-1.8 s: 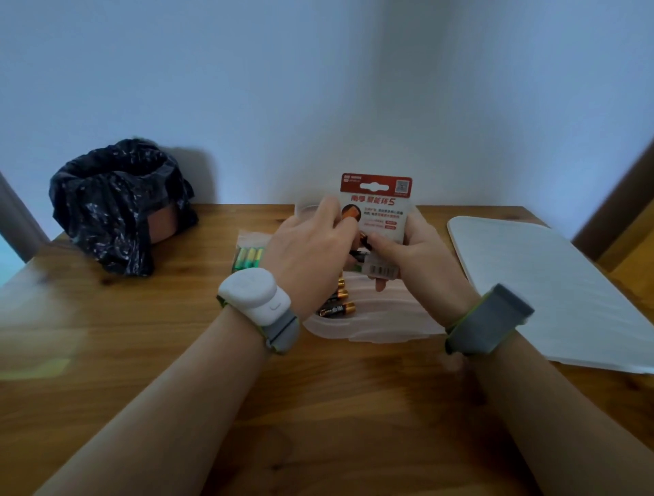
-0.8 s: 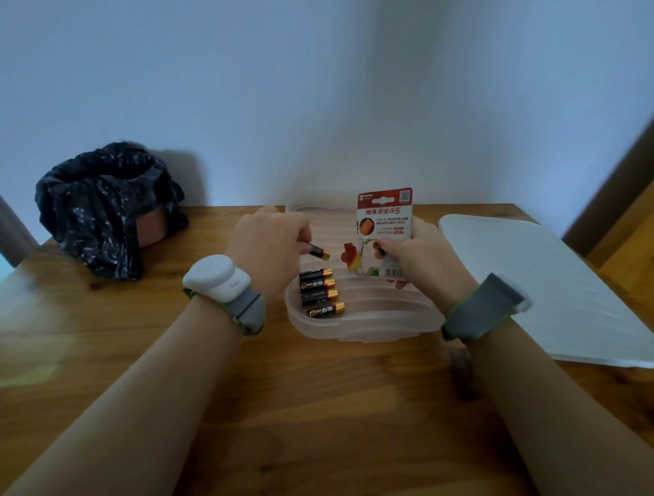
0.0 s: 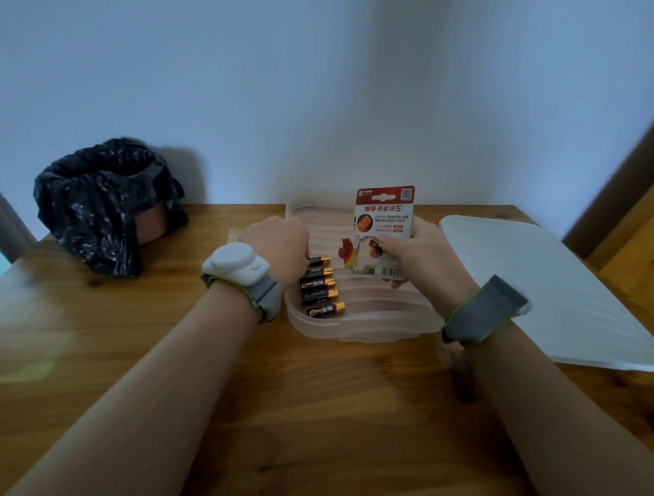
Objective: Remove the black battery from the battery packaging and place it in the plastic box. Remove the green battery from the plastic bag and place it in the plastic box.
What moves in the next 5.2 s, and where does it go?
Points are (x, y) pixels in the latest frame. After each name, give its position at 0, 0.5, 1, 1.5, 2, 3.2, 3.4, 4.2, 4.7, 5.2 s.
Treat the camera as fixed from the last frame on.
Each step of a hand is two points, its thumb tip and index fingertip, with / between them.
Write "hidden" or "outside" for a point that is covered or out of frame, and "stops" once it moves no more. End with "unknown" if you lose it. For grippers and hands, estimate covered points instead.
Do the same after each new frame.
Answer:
red and white battery packaging: (381, 232) (379, 231) (385, 213) (391, 211) (392, 211) (387, 221) (389, 222) (388, 221) (378, 221) (341, 217)
black and gold battery: (375, 245) (369, 244) (363, 226) (367, 225) (368, 226) (325, 223) (316, 234) (314, 251) (311, 254) hidden
left hand: (306, 253)/(303, 254) (340, 208)/(343, 210) (351, 238)/(361, 215) (359, 236)/(366, 208) (359, 237)/(364, 213) (326, 203)/(331, 194) (324, 214)/(330, 209) (327, 246)/(329, 242) (288, 202)/(303, 202) (280, 254)/(229, 236)
right hand: (378, 233)/(378, 228) (373, 236)/(373, 228) (369, 227)/(371, 213) (376, 221)/(378, 209) (377, 219)/(381, 209) (378, 230)/(383, 215) (381, 230)/(384, 214) (383, 229)/(386, 215) (375, 225)/(383, 211) (339, 221)/(341, 216)

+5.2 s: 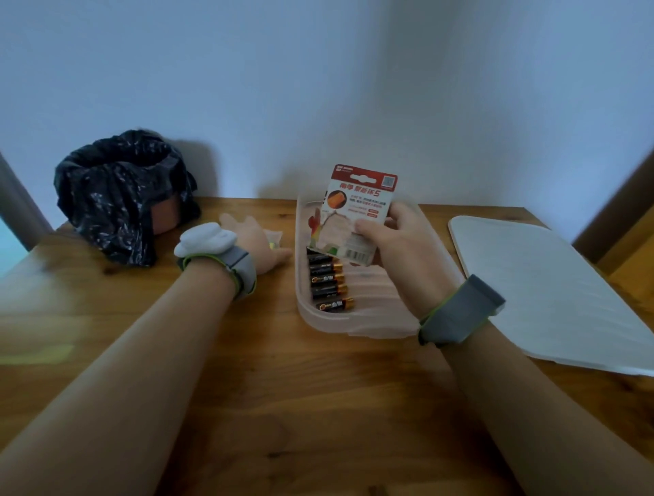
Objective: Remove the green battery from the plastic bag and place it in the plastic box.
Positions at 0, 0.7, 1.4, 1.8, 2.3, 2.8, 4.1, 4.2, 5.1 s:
red and white battery packaging: (354, 214) (280, 217) (262, 239) (251, 247) hidden hidden (239, 223) stops
small clear plastic bag: (272, 240) (233, 213) (193, 186) (220, 177) (294, 198) (320, 221) (309, 251) (309, 254) (314, 250)
left hand: (291, 248)/(241, 229) (248, 239)/(238, 250) (206, 196)/(205, 178) (254, 175)/(259, 159) (324, 203)/(319, 189) (328, 187)/(326, 212) (358, 206)/(337, 248) (352, 211)/(340, 251) (339, 210)/(334, 244)
right hand: (353, 217)/(354, 212) (294, 203)/(304, 210) (290, 212)/(289, 241) (288, 219)/(288, 229) (331, 192)/(318, 195) (348, 198)/(342, 198) (321, 235)/(322, 237) (320, 234)/(325, 244) (334, 221)/(334, 245)

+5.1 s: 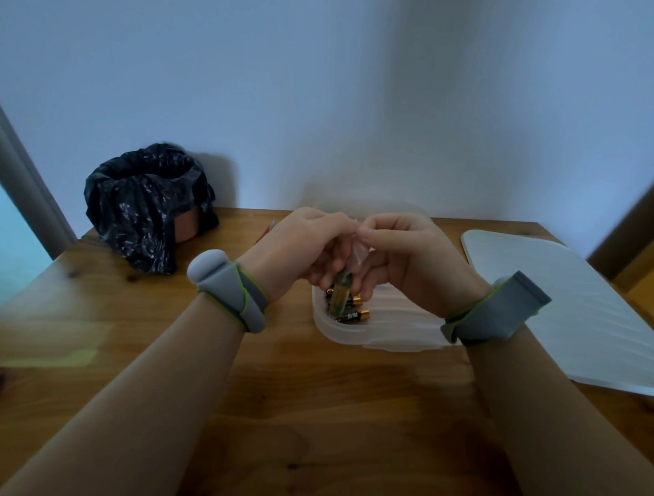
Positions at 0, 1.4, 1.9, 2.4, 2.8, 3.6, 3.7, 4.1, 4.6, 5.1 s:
small clear plastic bag: (348, 266) (350, 248) (357, 244) (357, 238) (358, 242) (359, 222) (361, 220) (365, 224) (361, 231) (359, 238)
left hand: (358, 224)/(352, 257) (353, 217)/(355, 241) (355, 221)/(357, 242) (351, 223)/(354, 242) (351, 224)/(344, 217) (326, 213)/(353, 206) (330, 214)/(355, 207) (345, 221)/(370, 228) (345, 224)/(355, 227) (355, 246)/(348, 242)
right hand: (353, 235)/(353, 258) (356, 223)/(359, 248) (360, 225)/(363, 250) (360, 228)/(356, 246) (370, 231)/(368, 251) (351, 258)/(359, 202) (357, 254)/(359, 212) (360, 231)/(360, 237) (357, 242)/(357, 254) (351, 249)/(351, 248)

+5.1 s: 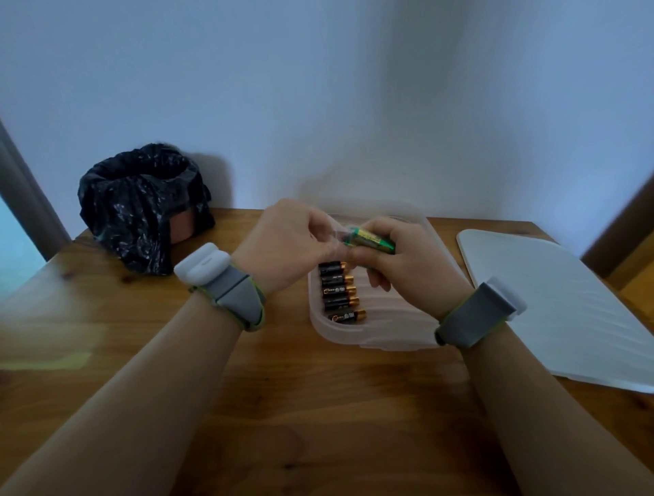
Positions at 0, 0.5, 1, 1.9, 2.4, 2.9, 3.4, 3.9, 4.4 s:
small clear plastic bag: (356, 238) (369, 220) (371, 219) (385, 217) (384, 218) (379, 220) (374, 232) (368, 239) (371, 232)
green and yellow battery: hidden (343, 207) (330, 221) hidden hidden (332, 251) stops
green and yellow battery: hidden (370, 242) (375, 242) (378, 240) (378, 241) (371, 245) (364, 245) (358, 246) (365, 236)
green and yellow battery: hidden (389, 223) (391, 224) (392, 228) (391, 229) (386, 234) (377, 244) (371, 249) (377, 238)
green and yellow battery: (373, 240) (397, 221) (400, 224) (400, 228) (399, 229) (395, 234) (388, 244) (385, 252) (391, 239)
left hand: (351, 246)/(345, 242) (329, 201)/(326, 198) (333, 206)/(343, 201) (345, 241)/(342, 237) (344, 246)/(342, 241) (357, 193)/(366, 193) (368, 204)/(358, 225) (346, 230)/(365, 230) (363, 235)/(355, 232)
right hand: (348, 249)/(348, 248) (373, 224)/(365, 231) (375, 225)/(372, 229) (378, 230)/(380, 223) (378, 232)/(379, 224) (372, 238)/(373, 234) (361, 258)/(365, 241) (370, 262)/(365, 247) (370, 251)/(364, 244)

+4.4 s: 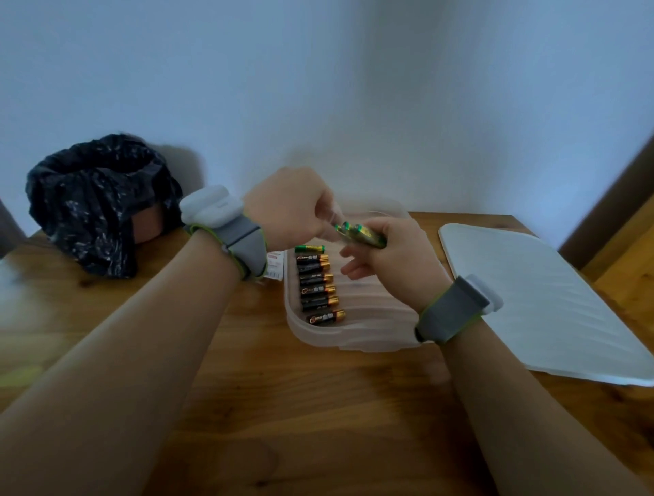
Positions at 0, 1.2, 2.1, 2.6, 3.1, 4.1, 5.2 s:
small clear plastic bag: (349, 228) (365, 216) (366, 212) (355, 216) (352, 225) (365, 212) (363, 216)
green and yellow battery: (343, 232) hidden hidden (313, 241) stops
green and yellow battery: (357, 234) (371, 225) (374, 223) (355, 228) (349, 232) (314, 202) (321, 233)
green and yellow battery: (371, 235) (380, 228) (380, 226) (369, 232) (369, 233) (384, 223) (379, 227)
left hand: (342, 231)/(333, 228) (326, 220)/(327, 216) (326, 234)/(327, 227) (339, 193)/(346, 190) (345, 238)/(336, 237) (315, 191)/(326, 183) (322, 226)/(329, 223)
right hand: (349, 248)/(343, 240) (363, 234)/(361, 237) (365, 238)/(362, 237) (353, 229)/(355, 234) (351, 234)/(351, 239) (370, 224)/(368, 232) (370, 226)/(364, 235)

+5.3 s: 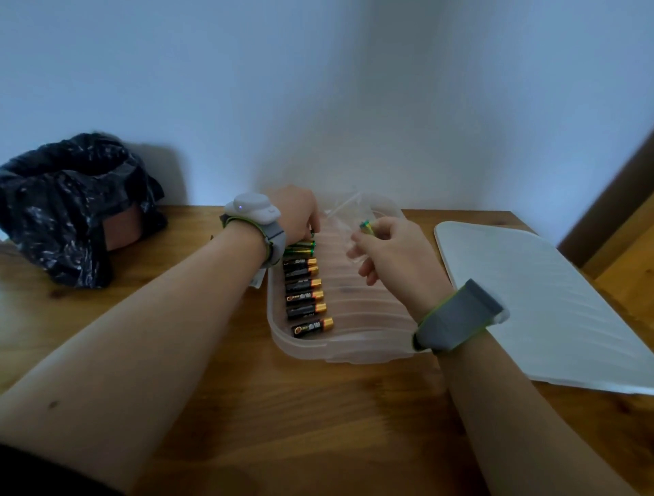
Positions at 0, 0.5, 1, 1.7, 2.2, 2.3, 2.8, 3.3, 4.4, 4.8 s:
green and yellow battery: (368, 229) (363, 233) (356, 229) (346, 235) (346, 228) (346, 224) (310, 197) (304, 206) (308, 222) (305, 229)
left hand: (311, 229)/(318, 226) (300, 217)/(311, 225) (303, 186)/(316, 184) (336, 229)/(354, 216) (336, 222)/(343, 219) (327, 209)/(338, 212) (296, 186)/(297, 184) (305, 189)/(317, 184) (305, 220)/(315, 216) (304, 220)/(314, 218)
right hand: (358, 230)/(352, 241) (354, 231)/(347, 243) (354, 229)/(346, 235) (345, 240)/(340, 240) (342, 238)/(341, 233) (341, 237)/(342, 230) (362, 241)/(350, 239) (368, 243)/(353, 238) stops

